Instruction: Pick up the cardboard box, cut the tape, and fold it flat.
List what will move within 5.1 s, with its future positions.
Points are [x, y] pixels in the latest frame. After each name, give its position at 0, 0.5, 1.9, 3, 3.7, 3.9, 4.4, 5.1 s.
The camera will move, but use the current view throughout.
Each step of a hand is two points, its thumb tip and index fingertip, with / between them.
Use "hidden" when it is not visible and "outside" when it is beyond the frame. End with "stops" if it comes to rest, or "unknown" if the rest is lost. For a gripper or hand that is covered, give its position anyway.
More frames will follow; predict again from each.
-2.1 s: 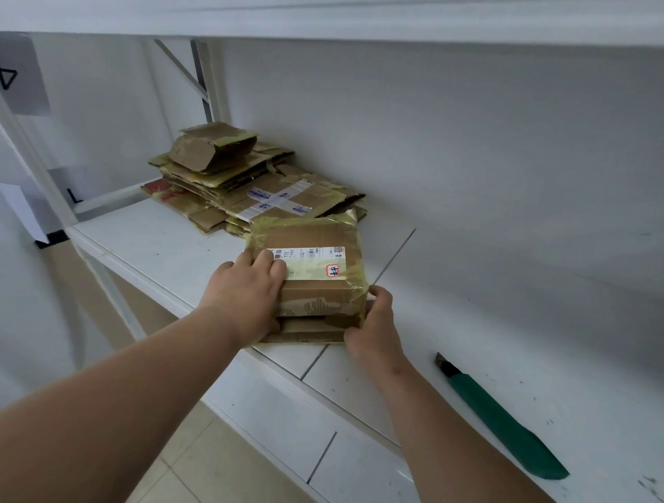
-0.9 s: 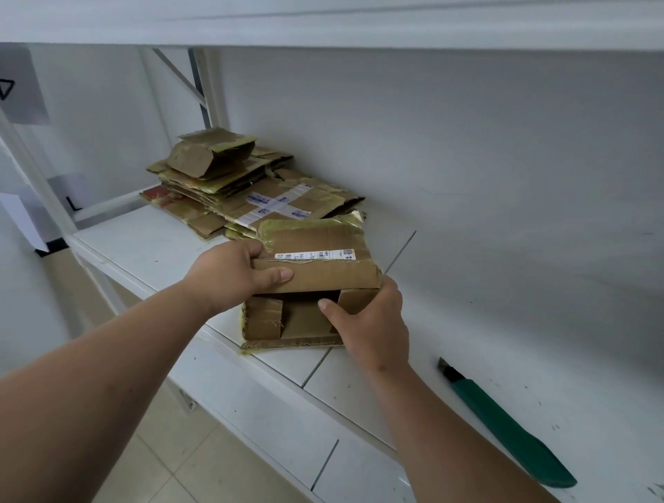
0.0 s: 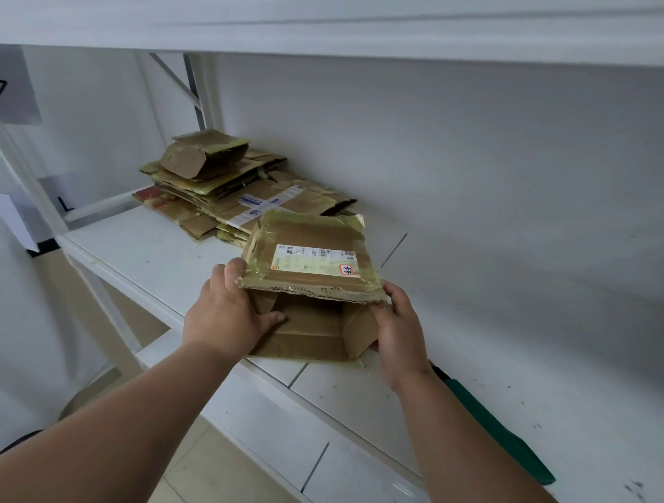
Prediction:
cardboard box with red-stamped label: [313, 285] [324, 301] [293, 345] [291, 350] [293, 350] [275, 344] [260, 299] [205, 255]
left hand: [285, 313]/[243, 261] [240, 337]/[273, 296] [295, 361]/[276, 308] [284, 363]/[258, 315] [225, 395]/[231, 389] [194, 380]/[203, 360] [170, 320]/[132, 305] [148, 263]/[138, 234]
right hand: [372, 293]/[372, 275] [394, 304]/[385, 292] [350, 307]/[352, 264] [310, 328]/[334, 292] [313, 331]/[335, 300] [342, 314]/[354, 289] [325, 299]/[329, 295] [289, 267]/[293, 265]

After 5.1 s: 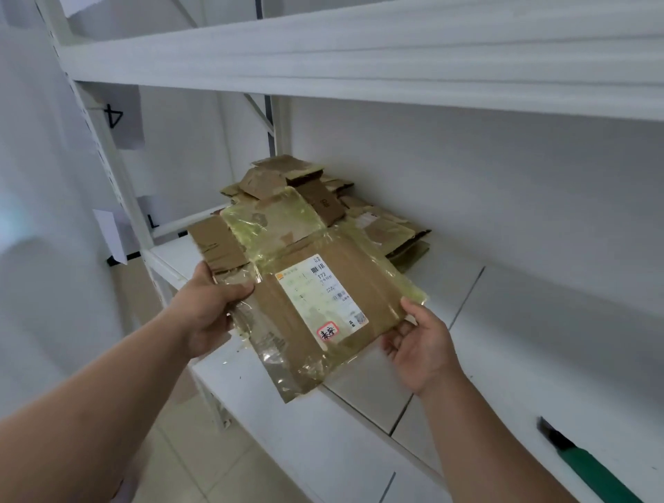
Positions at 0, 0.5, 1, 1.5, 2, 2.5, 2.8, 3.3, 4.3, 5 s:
cardboard box with red-stamped label: [306, 285] [350, 230] [352, 213] [353, 233] [354, 240] [347, 229] stops
green utility knife: [596, 473] hidden hidden hidden hidden hidden hidden [607, 488] [663, 484] [663, 484]
left hand: [253, 290]/[242, 260] [297, 271]/[280, 248] [285, 213]/[291, 200] [315, 250]/[317, 224] [328, 267]/[325, 242] [353, 265]/[366, 243] [400, 281]/[407, 259] [436, 323]/[443, 299] outside outside
right hand: [390, 303]/[390, 300] [388, 265]/[391, 260] [387, 252]/[383, 246] [362, 242]/[369, 247] [346, 275]/[354, 259] [426, 294]/[425, 285] [476, 333]/[480, 328] [571, 471]/[578, 425] outside outside

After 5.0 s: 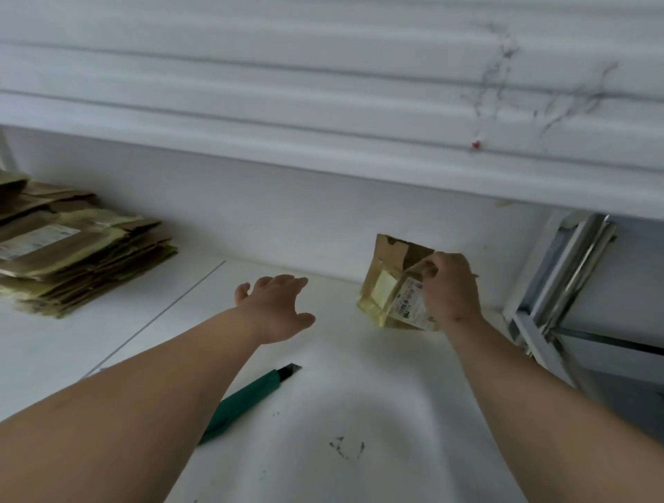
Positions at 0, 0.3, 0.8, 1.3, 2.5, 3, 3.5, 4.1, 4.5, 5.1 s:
small cardboard box with blue-stamped label: [403, 285] [257, 277] outside outside [76, 312] [62, 311] [51, 311] [34, 302] [6, 303] [8, 310]
green utility knife: [245, 400] [245, 400] [245, 400] [245, 400] [223, 397] [194, 366] [192, 344] [140, 296] [115, 291] [113, 314]
left hand: [313, 311]/[305, 272] [258, 319]/[222, 254] outside outside [126, 321]/[128, 288] [114, 329]/[129, 292] [89, 297]/[114, 284] [66, 278]/[106, 274] [44, 284]/[81, 280] [50, 289]/[87, 285]
right hand: [430, 267]/[421, 266] [312, 257]/[302, 258] [118, 296]/[153, 254] [48, 317]/[84, 302] [236, 409]/[231, 385] [179, 361]/[197, 356] [196, 327]/[198, 326] [141, 299]/[144, 304] [112, 292]/[129, 297] [118, 315]/[133, 327]

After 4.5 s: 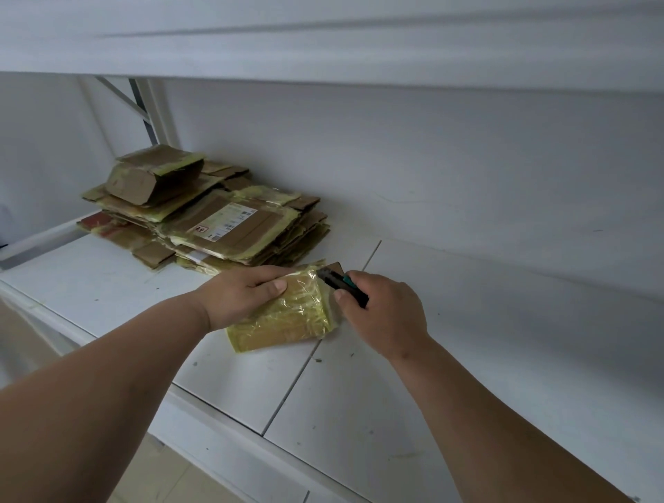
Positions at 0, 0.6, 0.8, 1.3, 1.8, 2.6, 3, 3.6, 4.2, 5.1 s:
small cardboard box with blue-stamped label: [284, 308] [284, 312] [286, 313] [298, 295] [322, 299] [319, 295] stops
green utility knife: [355, 291] [358, 319] [363, 336] [414, 381] [399, 362] [364, 337] [342, 352] [327, 378] [321, 400] [357, 406]
left hand: [287, 280]/[302, 272] [290, 285]/[303, 276] [293, 286]/[306, 278] [305, 267]/[305, 256] [322, 311]/[309, 274] [322, 295]/[310, 273] [325, 296]/[312, 274] [312, 289]/[305, 274] [316, 284]/[306, 268] [315, 308]/[313, 280]
right hand: [340, 289]/[346, 292] [348, 314]/[358, 326] [355, 329]/[367, 344] [388, 361]/[397, 368] [383, 325]/[386, 335] [356, 311]/[356, 319] [333, 325]/[333, 325] [309, 341]/[308, 346] [304, 357]/[302, 366] [336, 364]/[331, 369]

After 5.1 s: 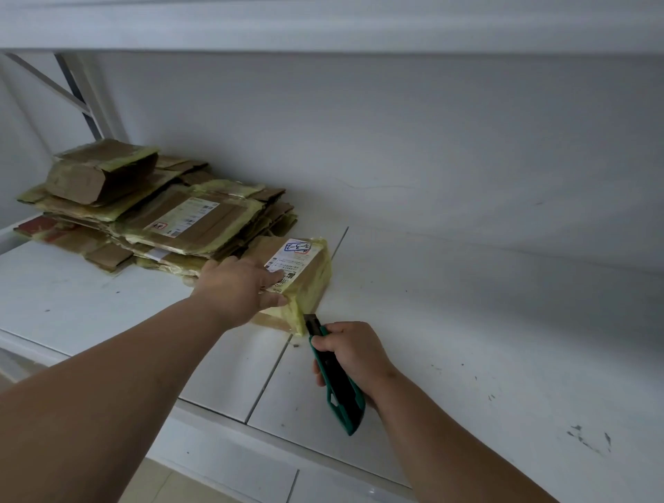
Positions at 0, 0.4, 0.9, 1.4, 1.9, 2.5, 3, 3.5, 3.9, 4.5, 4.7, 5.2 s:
green utility knife: [336, 376] [363, 356] [351, 306] [347, 301] [349, 309] [341, 294] [338, 291] [337, 289] [347, 307] [340, 297] [340, 297] [347, 319]
left hand: [288, 295]/[284, 268] [294, 303]/[299, 265] [291, 287]/[296, 263] [291, 278]/[294, 256] [285, 259]/[286, 245] [286, 269]/[289, 251] [282, 268]/[285, 249] [282, 264]/[286, 249] [287, 263]/[291, 252] [282, 268]/[286, 253] [282, 271]/[287, 256] [288, 270]/[292, 256]
right hand: [313, 346]/[309, 351] [342, 322]/[339, 323] [343, 300]/[336, 296] [344, 298]/[337, 291] [343, 304]/[340, 309] [338, 292]/[336, 296] [333, 288]/[328, 286] [331, 290]/[328, 280] [343, 306]/[347, 311] [336, 297]/[336, 300] [338, 299]/[336, 301] [349, 323]/[356, 331]

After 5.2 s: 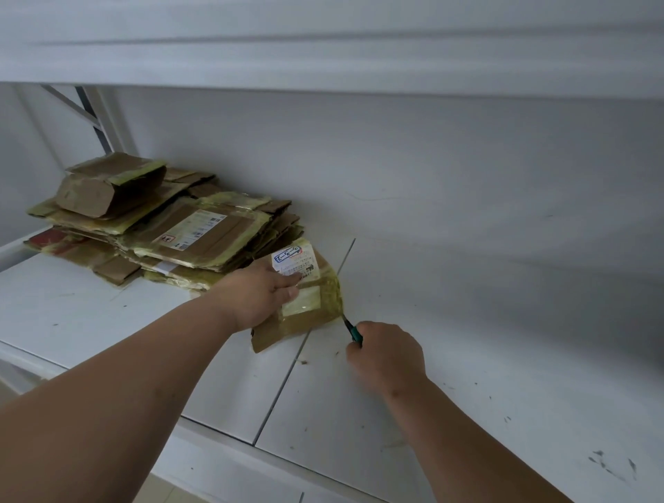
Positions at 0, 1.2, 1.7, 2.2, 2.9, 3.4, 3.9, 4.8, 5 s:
small cardboard box with blue-stamped label: [295, 292] [294, 306] [295, 307] [298, 310] [298, 313] [301, 318] [299, 308] stops
green utility knife: [356, 336] [354, 374] [343, 372] [329, 410] [324, 445] [391, 393] [400, 386] [416, 374] [416, 374]
left hand: [296, 285]/[300, 271] [295, 317]/[294, 289] [292, 314]/[292, 288] [292, 321]/[296, 292] [292, 325]/[293, 298] [277, 327]/[297, 302] [290, 363]/[298, 302] [278, 334]/[293, 290] [279, 338]/[295, 295]
right hand: [358, 340]/[365, 349] [340, 333]/[341, 331] [335, 338]/[338, 349] [307, 368]/[303, 373] [304, 395]/[304, 401] [382, 351]/[376, 357] [374, 338]/[370, 314] [323, 321]/[343, 309] [317, 319]/[339, 320]

